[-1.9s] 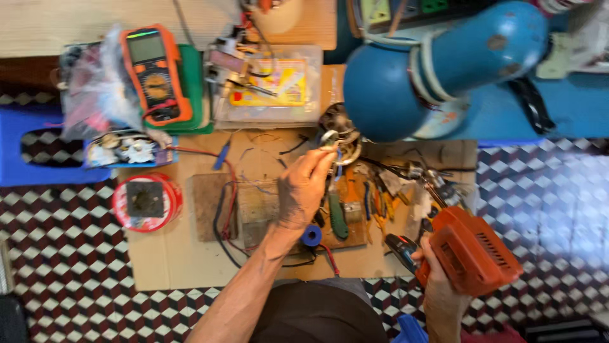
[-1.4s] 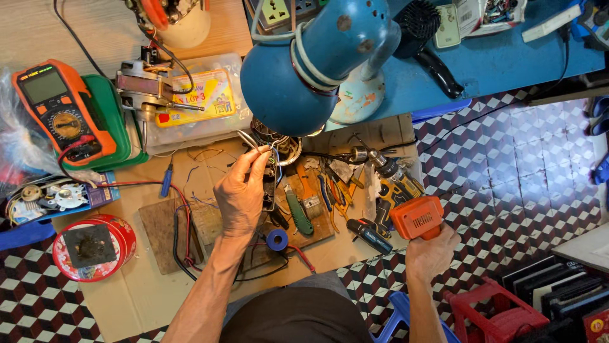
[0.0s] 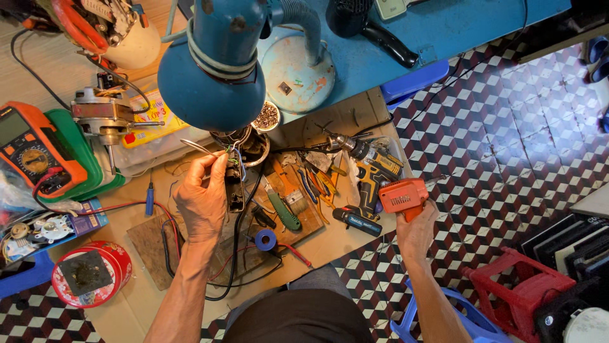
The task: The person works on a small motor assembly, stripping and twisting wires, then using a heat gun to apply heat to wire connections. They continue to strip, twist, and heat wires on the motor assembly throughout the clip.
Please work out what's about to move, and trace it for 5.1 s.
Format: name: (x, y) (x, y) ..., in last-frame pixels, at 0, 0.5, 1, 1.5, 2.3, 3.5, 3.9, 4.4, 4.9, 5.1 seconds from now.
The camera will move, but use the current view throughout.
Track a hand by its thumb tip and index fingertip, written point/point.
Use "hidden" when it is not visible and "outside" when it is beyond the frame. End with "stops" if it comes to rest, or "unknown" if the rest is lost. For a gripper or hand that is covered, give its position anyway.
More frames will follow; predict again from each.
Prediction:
orange soldering gun: (404, 198) (424, 213) (417, 227) (402, 216) (393, 211) stops
loop of silver solder wire: (197, 147) (196, 148) (198, 149) (188, 157) (175, 150) (182, 205) stops
black power cord: (235, 257) (235, 257) (235, 257) (235, 257) (235, 257) (235, 257) (235, 257) (272, 194) (300, 196) (292, 210)
left hand: (223, 157)/(220, 154) (223, 159)/(220, 157) (224, 159)/(222, 156) (221, 165)/(222, 157) (197, 159)/(196, 157) (204, 202)/(206, 196) (232, 190)/(226, 182) (245, 204)/(236, 201) (268, 221)/(262, 211) (221, 234)/(213, 227)
right hand: (397, 211)/(425, 199) (414, 226)/(440, 217) (410, 240)/(434, 225) (396, 225)/(421, 209) (408, 229)/(439, 221) (323, 197)/(324, 185) (284, 182)/(282, 174) (297, 210)/(294, 207) (277, 183)/(271, 195) (273, 190)/(269, 192)

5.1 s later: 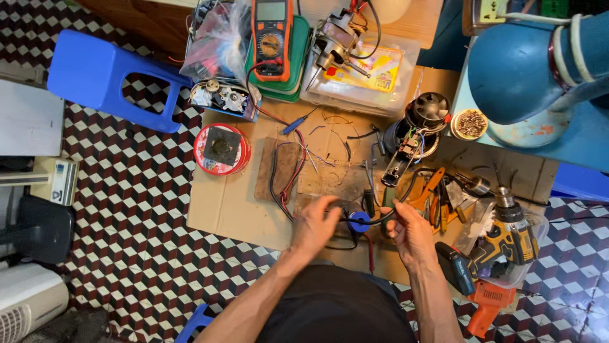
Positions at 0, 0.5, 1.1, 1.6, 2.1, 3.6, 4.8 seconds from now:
black power cord: (366, 222) (323, 223) (318, 229) (357, 232) (355, 238) (354, 251) (359, 253)
left hand: (338, 207)/(334, 196) (284, 155)/(271, 152) (295, 169)/(288, 166) (384, 203)/(387, 194) (386, 196)/(387, 196) (383, 196)/(385, 201) (388, 194)/(391, 204)
right hand: (400, 203)/(391, 201) (402, 225)/(399, 219) (401, 237)/(396, 230) (438, 190)/(430, 180) (438, 172)/(433, 164) (404, 183)/(406, 172) (440, 189)/(436, 180)

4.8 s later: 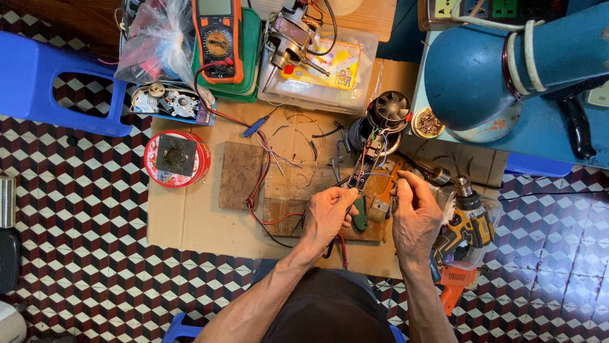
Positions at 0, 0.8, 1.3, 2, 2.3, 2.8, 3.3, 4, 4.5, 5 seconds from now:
black power cord: (331, 246) (329, 248) (329, 248) (326, 250) (327, 250) (331, 256) (340, 254) (353, 192) (356, 196) (359, 198)
left hand: (353, 191)/(357, 200) (353, 190)/(359, 200) (354, 191)/(359, 200) (353, 191)/(359, 200) (350, 185)/(360, 199) (345, 187)/(358, 201) (350, 191)/(350, 196) (345, 182)/(352, 194) (350, 183)/(353, 197) (354, 190)/(353, 196)
right hand: (402, 184)/(398, 175) (376, 174)/(373, 174) (374, 172)/(374, 174) (377, 172)/(377, 175) (383, 178)/(379, 173) (367, 174)/(365, 174) (364, 175)/(366, 174) (374, 170)/(368, 172) (359, 181)/(357, 175) (369, 185)/(363, 177)

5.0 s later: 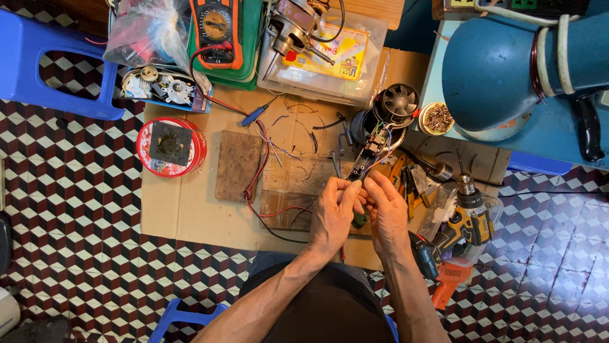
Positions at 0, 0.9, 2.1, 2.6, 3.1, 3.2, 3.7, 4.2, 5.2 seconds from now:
black power cord: (361, 193) (352, 197) (332, 214) (337, 213) (341, 205) (343, 204) (346, 200) (339, 196) (345, 199)
green utility knife: (360, 214) (360, 214) (424, 238) (424, 212) (426, 207) (427, 209) (425, 206) (452, 215) (426, 208)
left hand: (356, 185)/(354, 192) (368, 200)/(370, 187) (401, 200)/(401, 194) (409, 183)/(410, 174) (415, 179)/(414, 171) (416, 182)/(415, 173) (416, 183)/(417, 173) (405, 172)/(410, 171) (414, 182)/(410, 181)
right hand: (371, 181)/(365, 171) (377, 200)/(375, 193) (435, 236)/(426, 205) (425, 208)/(420, 172) (428, 203)/(423, 169) (427, 203)/(423, 170) (423, 195)/(421, 167) (452, 193)/(444, 165) (425, 203)/(425, 172)

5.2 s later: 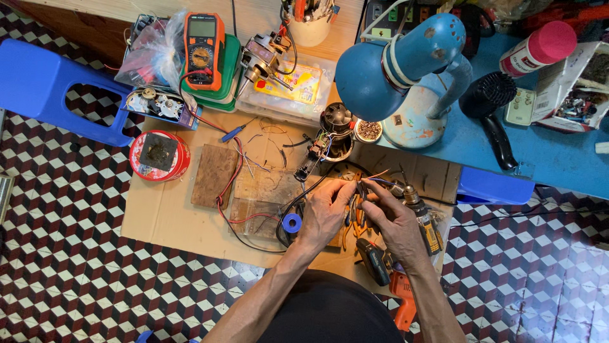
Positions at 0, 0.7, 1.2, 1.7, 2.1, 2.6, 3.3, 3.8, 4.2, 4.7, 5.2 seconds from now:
green utility knife: (370, 215) (371, 216) (370, 216) (376, 209) (420, 188) (392, 225) (373, 223) (372, 221) (375, 222) (412, 199) (380, 220)
left hand: (351, 186)/(352, 188) (352, 186)/(355, 190) (352, 191)/(357, 188) (358, 193)/(360, 186) (357, 195)/(355, 184) (348, 185)/(353, 181) (354, 192)/(355, 190) (356, 190)/(355, 189) (362, 194)/(360, 193) (359, 198)/(358, 200) (359, 201)/(357, 199)
right hand: (366, 208)/(368, 183) (367, 208)/(367, 185) (365, 206)/(365, 185) (367, 200)/(368, 179) (412, 188)/(419, 168) (392, 206)/(389, 185) (368, 211)/(368, 187) (370, 210)/(369, 187) (370, 210)/(375, 188) (398, 199)/(403, 180) (371, 222)/(374, 194)

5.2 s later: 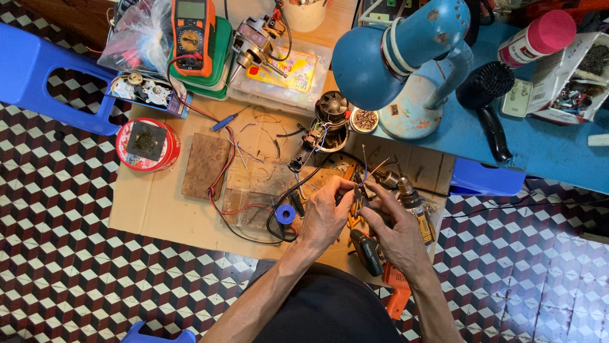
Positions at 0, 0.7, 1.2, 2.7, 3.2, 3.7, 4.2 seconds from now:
black power cord: (287, 193) (285, 194) (284, 195) (297, 223) (278, 226) (275, 224) (283, 223)
green utility knife: (375, 210) (368, 218) (401, 195) hidden hidden hidden hidden
left hand: (354, 191)/(352, 189) (352, 190)/(349, 187) (353, 191)/(352, 190) (307, 187)/(318, 182) (293, 187)/(302, 183) (289, 180)/(300, 179) (293, 194)/(305, 193)
right hand: (365, 212)/(368, 184) (364, 206)/(362, 185) (388, 193)/(393, 175) (333, 190)/(331, 193) (333, 193)/(335, 186) (334, 189)/(331, 178) (346, 186)/(339, 188)

